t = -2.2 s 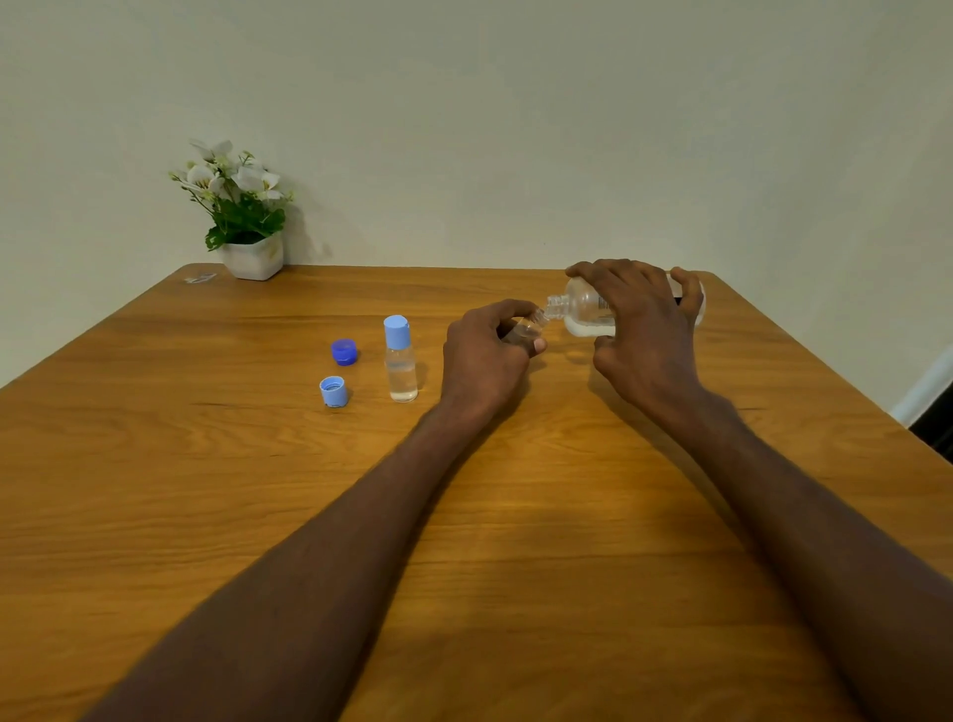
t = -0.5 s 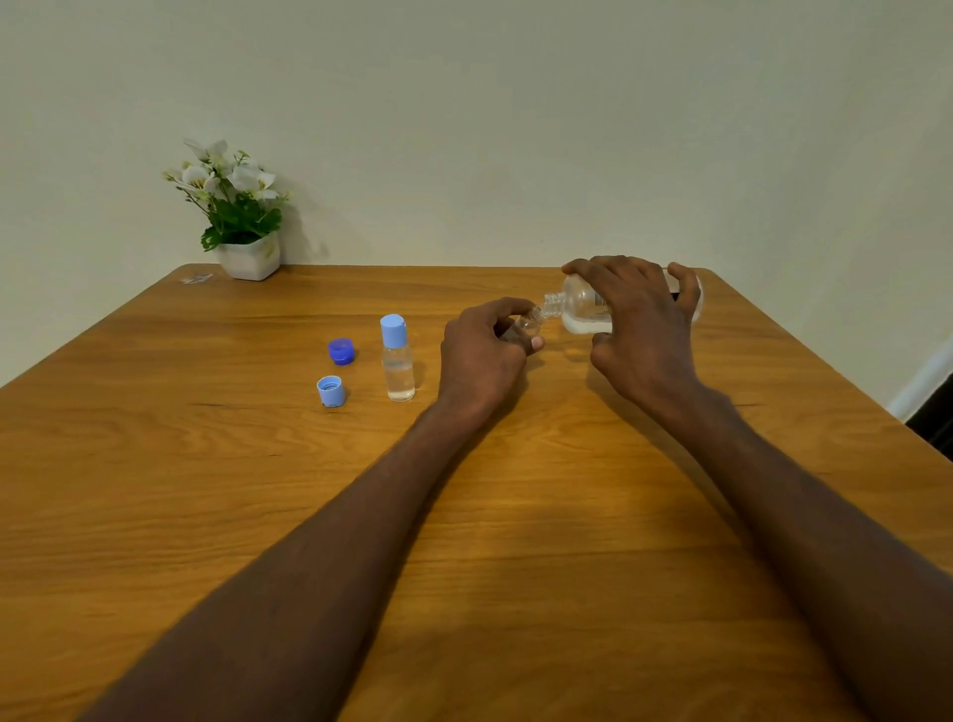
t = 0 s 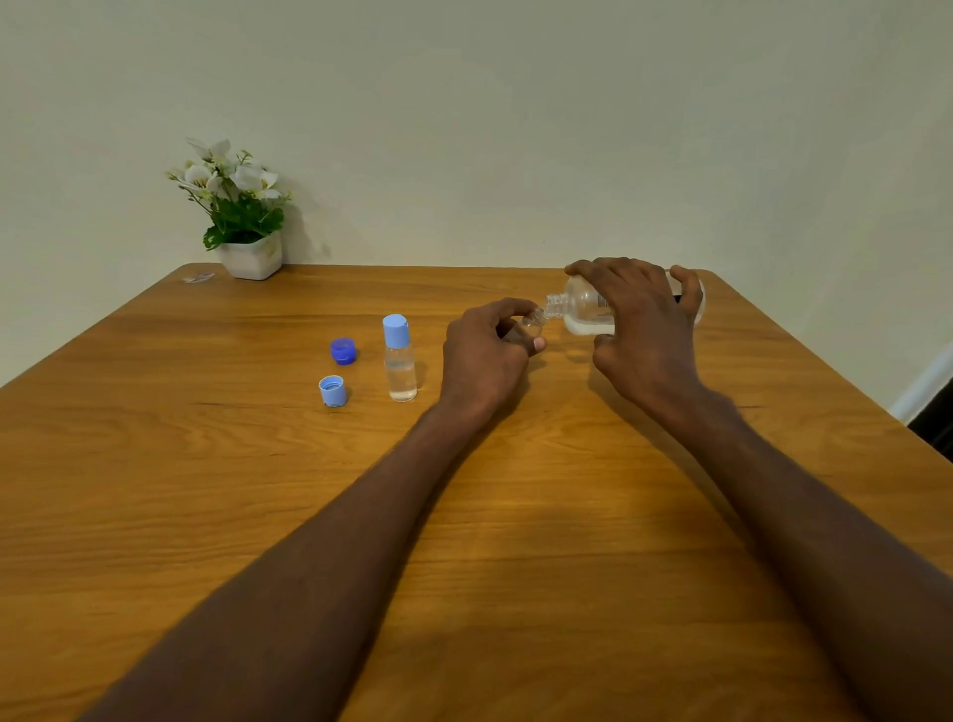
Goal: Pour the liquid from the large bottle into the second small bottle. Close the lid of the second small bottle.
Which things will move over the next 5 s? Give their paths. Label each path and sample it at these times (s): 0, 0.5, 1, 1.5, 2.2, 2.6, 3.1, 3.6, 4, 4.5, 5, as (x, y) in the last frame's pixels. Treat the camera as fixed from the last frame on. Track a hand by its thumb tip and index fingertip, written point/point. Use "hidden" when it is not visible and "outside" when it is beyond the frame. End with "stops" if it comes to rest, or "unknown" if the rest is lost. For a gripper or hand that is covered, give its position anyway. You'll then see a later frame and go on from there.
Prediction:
large clear bottle with blue label: (630, 305) (630, 304) (632, 304) (613, 308) (600, 314) (599, 314) (605, 308) stops
small clear bottle: (521, 338) (523, 338) (523, 337) (526, 337) (526, 336) (526, 330) (523, 314) (269, 344) (239, 397) (395, 392) (514, 344)
light blue cap: (332, 390) (332, 390) (332, 390) (332, 390) (332, 390) (332, 390) (332, 390) (332, 390) (324, 401) (486, 386) (528, 274)
left hand: (540, 337)/(532, 303) (544, 334)/(532, 298) (543, 333)/(534, 300) (546, 331)/(535, 299) (545, 328)/(530, 295) (546, 321)/(529, 290) (549, 298)/(530, 267) (288, 323)/(277, 301) (257, 376)/(248, 352) (413, 385)/(396, 348) (530, 332)/(523, 303)
right hand: (604, 346)/(577, 270) (603, 345)/(578, 270) (601, 346)/(580, 268) (581, 336)/(591, 256) (566, 296)/(627, 243) (589, 275)/(650, 233) (629, 281)/(632, 263) (360, 390)/(349, 357) (316, 411)/(305, 391) (466, 388)/(467, 354) (530, 274)/(525, 253)

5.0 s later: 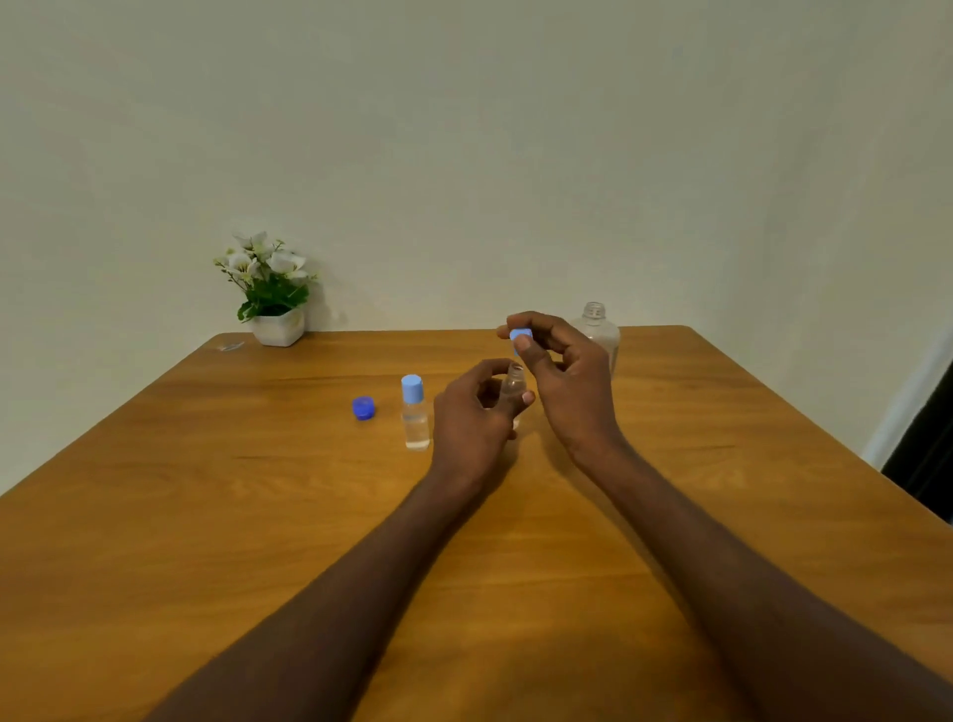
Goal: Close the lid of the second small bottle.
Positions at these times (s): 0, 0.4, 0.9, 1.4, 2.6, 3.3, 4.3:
light blue cap: (521, 338) (497, 347) (504, 352) (508, 360) stops
left hand: (525, 385)/(519, 361) (504, 375)/(504, 349) (507, 389)/(501, 355) stops
right hand: (523, 338)/(518, 322) (492, 345)/(499, 329) (498, 350)/(502, 331) (506, 350)/(506, 332) (502, 358)/(504, 333) (504, 355)/(507, 329) (503, 350)/(512, 334)

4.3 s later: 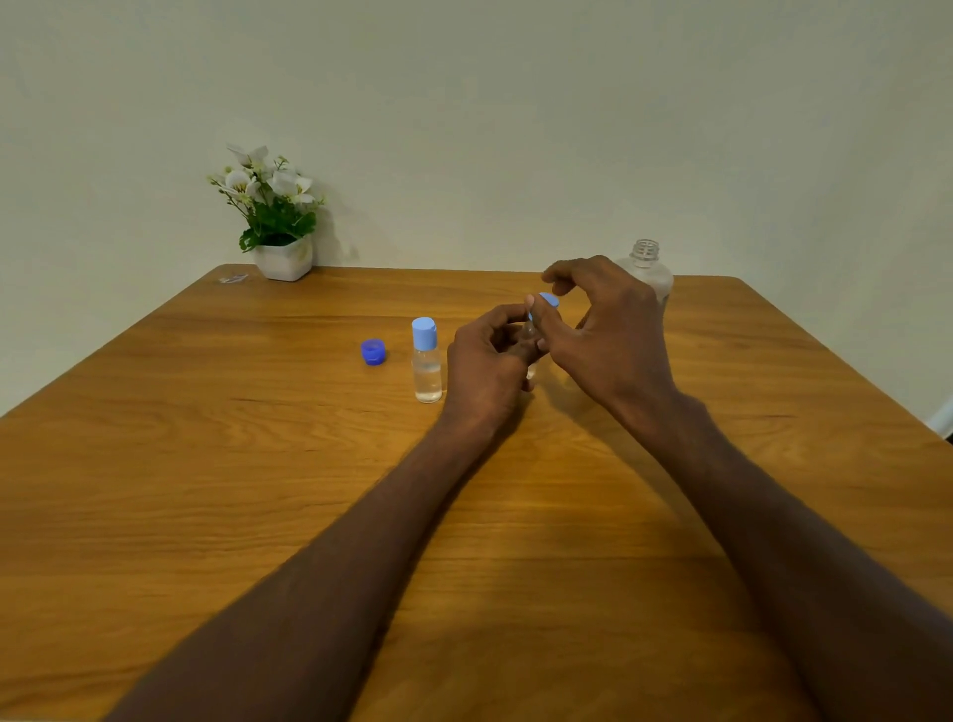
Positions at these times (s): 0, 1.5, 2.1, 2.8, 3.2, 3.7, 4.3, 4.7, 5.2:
small clear bottle: (535, 344) (535, 345) (535, 345) (534, 346) (536, 348) (541, 356) (541, 369) (539, 370) (526, 360)
light blue cap: (545, 305) (547, 311) (548, 311) (548, 312) (547, 316) (555, 319) (552, 331) (555, 333) (530, 323)
left hand: (541, 336)/(536, 303) (540, 340)/(538, 306) (539, 341)/(535, 310) (536, 335)/(544, 308) (537, 346)/(538, 310) (545, 357)/(550, 337) (541, 378)/(554, 371) (534, 364)/(549, 362) (524, 371)/(529, 353)
right hand: (536, 294)/(547, 276) (536, 303)/(547, 258) (531, 301)/(553, 301) (532, 297)/(549, 292) (534, 304)/(553, 304) (532, 302)/(553, 307) (540, 306)/(567, 353) (530, 308)/(560, 351) (517, 325)/(536, 323)

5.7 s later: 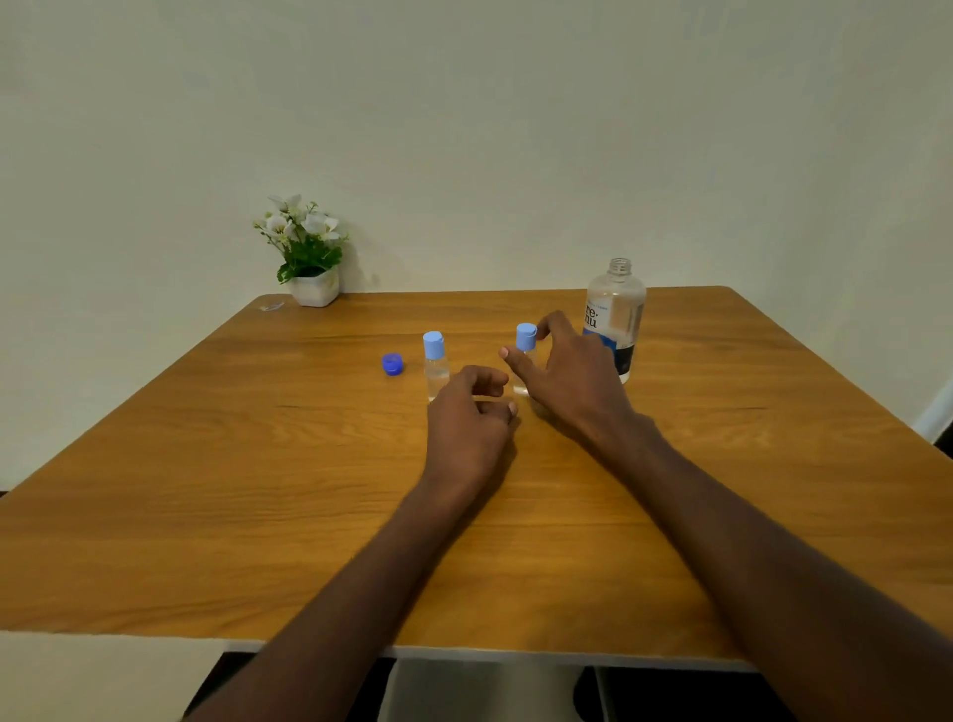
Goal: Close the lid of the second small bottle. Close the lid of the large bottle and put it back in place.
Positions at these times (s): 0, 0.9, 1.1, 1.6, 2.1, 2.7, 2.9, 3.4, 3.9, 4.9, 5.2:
dark blue cap: (392, 363) (402, 365) (397, 362) (451, 232) (617, 240) (617, 259) stops
left hand: (505, 404)/(502, 375) (419, 374)/(416, 361) (408, 366)/(408, 360) (467, 228)/(450, 217) (631, 241)/(619, 238) (615, 259)/(627, 249) (611, 262)/(632, 253) (612, 269)/(622, 246) (596, 260)/(628, 255) (608, 272)/(604, 253) (610, 269)/(608, 253)
right hand: (507, 343)/(537, 330) (483, 344)/(489, 334) (500, 330)/(505, 322) (602, 270)/(642, 245) (579, 306)/(641, 262) (584, 308)/(651, 254) (581, 306)/(650, 258) (580, 304)/(641, 262) (580, 303)/(640, 263) (584, 306)/(638, 243) (579, 300)/(631, 245)

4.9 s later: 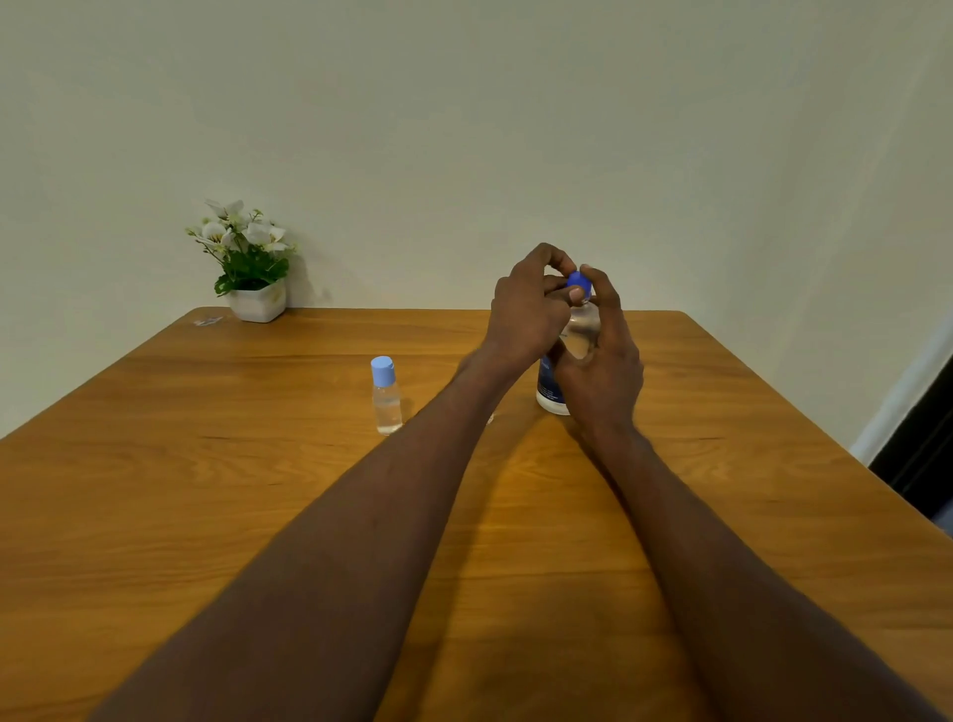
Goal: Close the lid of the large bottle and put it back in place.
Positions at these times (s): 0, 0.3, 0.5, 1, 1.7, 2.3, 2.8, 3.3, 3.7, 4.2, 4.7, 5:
large clear bottle with blue label: (570, 351) (570, 350) (571, 351) (571, 351) (572, 349) (499, 268) (216, 295) (268, 318) (304, 299) (322, 277) (328, 271) (329, 272)
dark blue cap: (579, 284) (578, 285) (578, 284) (580, 287) (580, 283) (521, 176) (236, 203) (267, 256) (298, 243) (317, 228) (324, 225) (324, 224)
left hand: (569, 296)/(566, 276) (571, 293)/(569, 276) (575, 296)/(570, 278) (573, 291)/(564, 281) (493, 259)/(487, 241) (244, 389)/(243, 386) (220, 393)/(211, 378) (210, 383)/(202, 377) (225, 375)/(200, 363) (240, 362)/(219, 358) (241, 358)/(224, 358) (244, 359)/(229, 358)
right hand: (544, 331)/(599, 268) (540, 324)/(592, 269) (541, 327)/(598, 270) (539, 329)/(592, 266) (536, 338)/(613, 262) (460, 253)/(551, 143) (172, 285)/(251, 175) (233, 312)/(296, 258) (284, 325)/(327, 307) (309, 311)/(354, 301) (323, 311)/(360, 299) (322, 317)/(364, 301)

